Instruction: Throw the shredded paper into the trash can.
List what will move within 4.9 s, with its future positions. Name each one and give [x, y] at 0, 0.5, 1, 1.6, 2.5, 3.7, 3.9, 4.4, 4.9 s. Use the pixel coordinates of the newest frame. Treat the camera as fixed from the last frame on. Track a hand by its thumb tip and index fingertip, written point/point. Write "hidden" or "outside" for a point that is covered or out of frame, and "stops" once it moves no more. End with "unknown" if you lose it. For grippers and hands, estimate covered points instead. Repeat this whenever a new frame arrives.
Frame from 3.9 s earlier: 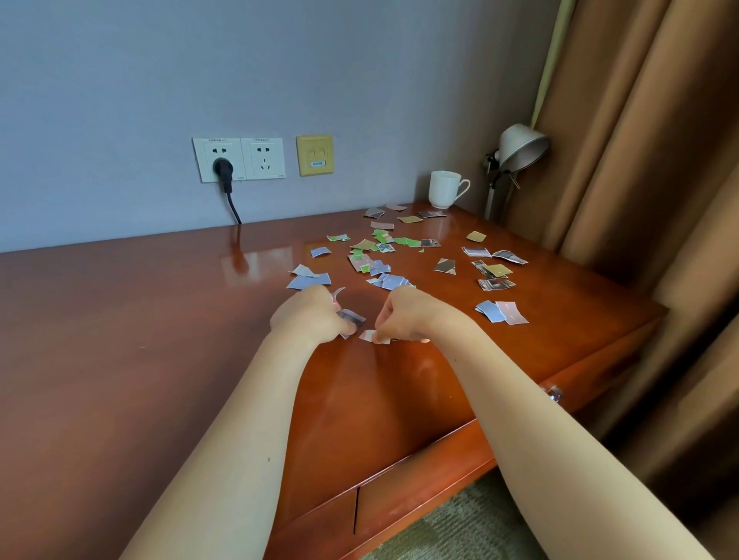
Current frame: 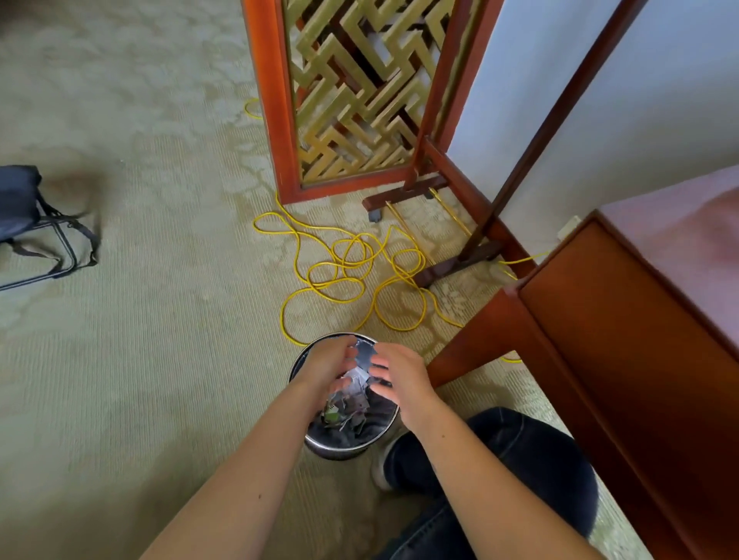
handful of grey and white paper scraps: [359, 372] [375, 496] hidden hidden hidden hidden hidden hidden hidden
right hand: [377, 352]/[371, 351] [581, 342]/[569, 314] unknown

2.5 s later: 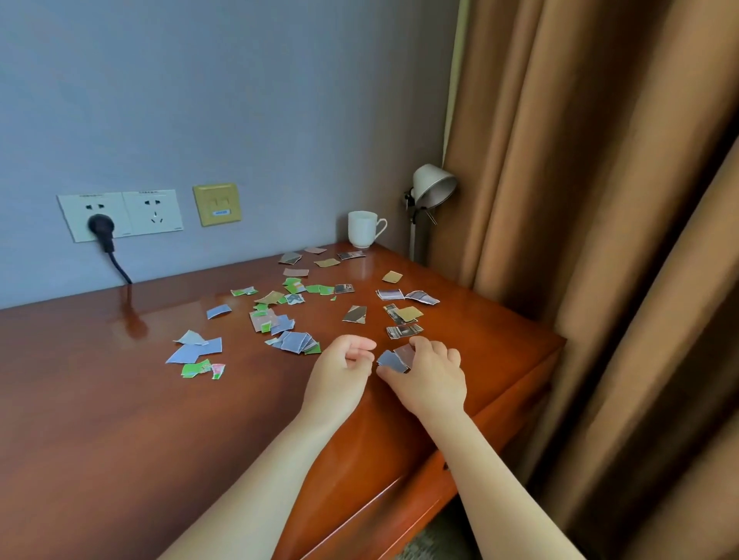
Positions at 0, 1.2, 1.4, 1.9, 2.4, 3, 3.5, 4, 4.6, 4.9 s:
handful of blue and green paper scraps: [396, 359] [342, 345] [319, 352] [326, 364] [336, 371] [332, 352] [299, 354] [237, 355] [226, 350] [227, 352]
left hand: [368, 350]/[376, 339] [343, 317]/[357, 327] [310, 331]/[329, 332] [342, 349]/[337, 343] [350, 361]/[342, 353] [335, 343]/[344, 335] [302, 320]/[335, 337] [249, 327]/[244, 345] [233, 321]/[249, 330] [224, 310]/[260, 319]
right hand: [379, 357]/[412, 332] [336, 349]/[330, 340] [321, 349]/[318, 324] [364, 361]/[388, 347] [367, 365]/[370, 355] [370, 345]/[367, 341] [317, 330]/[310, 325] [285, 339]/[302, 313] [284, 349]/[283, 312] [261, 324]/[271, 294]

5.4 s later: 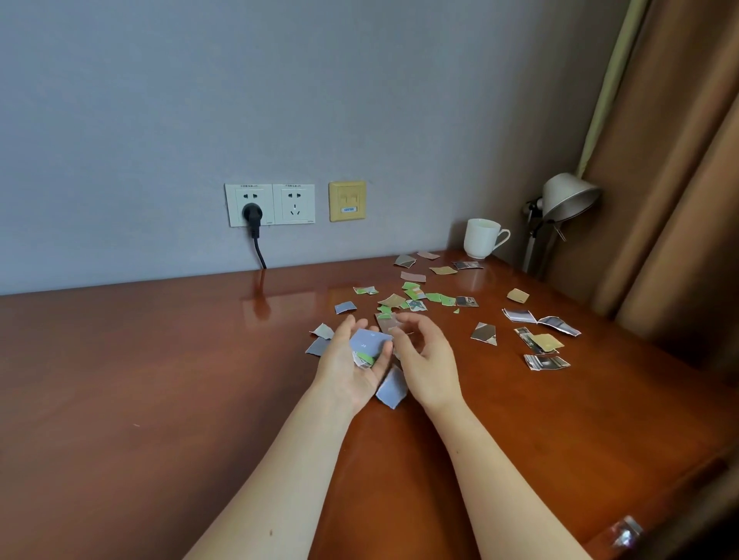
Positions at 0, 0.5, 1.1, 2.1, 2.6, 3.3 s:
handful of blue and green paper scraps: [368, 348] [355, 334] [392, 362] [394, 349] [379, 358] [395, 351]
left hand: [360, 315]/[375, 321] [384, 320]/[373, 338] [401, 353]/[394, 331] [396, 354]/[395, 362] [396, 340]/[410, 335] [407, 367]/[407, 370]
right hand: [395, 326]/[393, 316] [404, 356]/[425, 342] [415, 371]/[407, 356] [410, 371]/[419, 360] [434, 354]/[425, 343] [410, 382]/[414, 372]

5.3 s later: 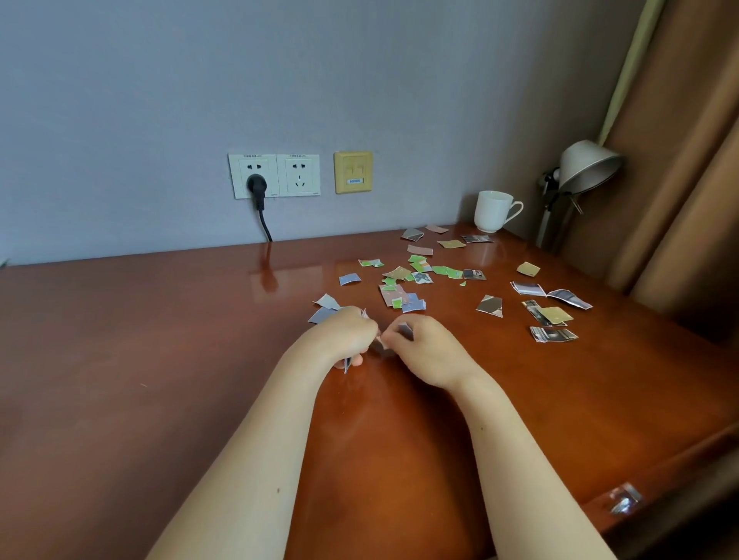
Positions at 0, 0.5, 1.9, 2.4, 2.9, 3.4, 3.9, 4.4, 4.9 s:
handful of blue and green paper scraps: [358, 341] [322, 305] [338, 313] [337, 314] [332, 317] [328, 291] [247, 290] hidden hidden
left hand: [367, 333]/[369, 337] [317, 301]/[320, 290] [334, 324]/[327, 324] [333, 315]/[320, 318] [338, 331]/[319, 323] [338, 295]/[335, 296] [260, 292]/[259, 292] outside unknown
right hand: [385, 329]/[380, 343] [357, 291]/[356, 300] [347, 326]/[358, 323] [346, 344]/[349, 315] [351, 347]/[364, 327] [345, 302]/[343, 308] [275, 300]/[268, 311] outside unknown

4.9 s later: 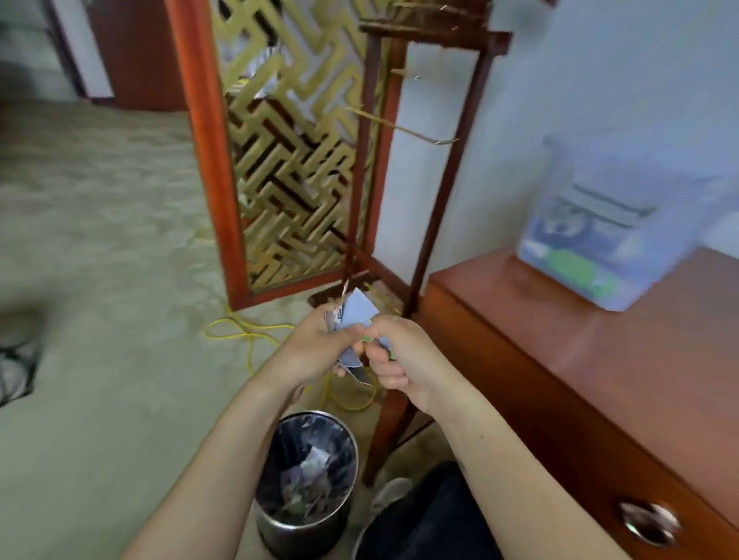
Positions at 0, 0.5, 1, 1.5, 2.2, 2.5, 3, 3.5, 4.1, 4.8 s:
handful of blue and green paper scraps: [357, 321] [301, 384] [308, 436] [296, 457] hidden hidden hidden hidden hidden hidden
left hand: [361, 325]/[363, 335] [310, 388]/[307, 395] [304, 432]/[294, 422] [320, 368]/[327, 361] [708, 286]/[738, 283] outside outside outside outside outside
right hand: [367, 335]/[361, 347] [316, 397]/[319, 395] [314, 408]/[312, 428] [341, 371]/[335, 368] outside outside outside outside outside outside

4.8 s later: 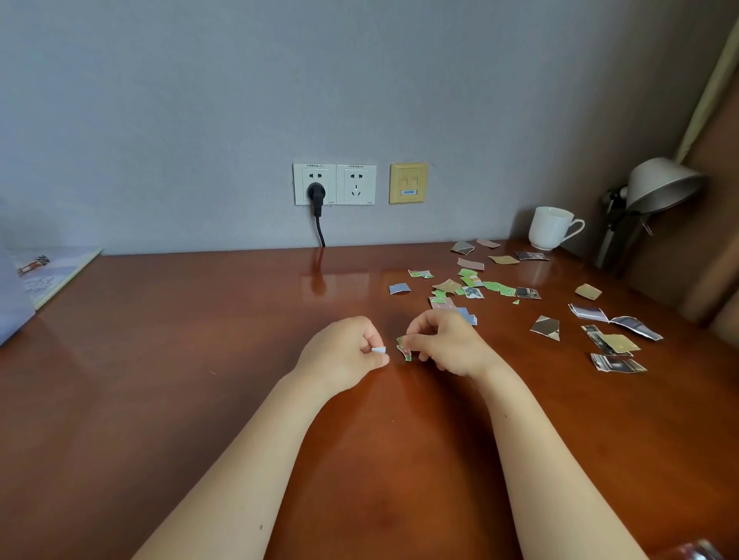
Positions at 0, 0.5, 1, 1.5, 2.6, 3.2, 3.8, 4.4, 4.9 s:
handful of pink and green paper scraps: [393, 349] [374, 337] [373, 345] [371, 345] [439, 297] [444, 307] [444, 303] [444, 311] [456, 314]
left hand: [386, 350]/[380, 348] [380, 326]/[384, 319] [369, 312]/[397, 322] [378, 312]/[382, 329] [438, 306]/[433, 308] [436, 305]/[428, 314] [434, 301]/[425, 310] [427, 311]/[433, 310] [423, 290]/[442, 315]
right hand: [401, 338]/[407, 341] [406, 350]/[402, 348] [382, 329]/[390, 319] [413, 294]/[414, 289] [436, 313]/[455, 318] [458, 320]/[461, 314] [462, 331]/[469, 320] [460, 293]/[465, 290] [469, 251]/[464, 257]

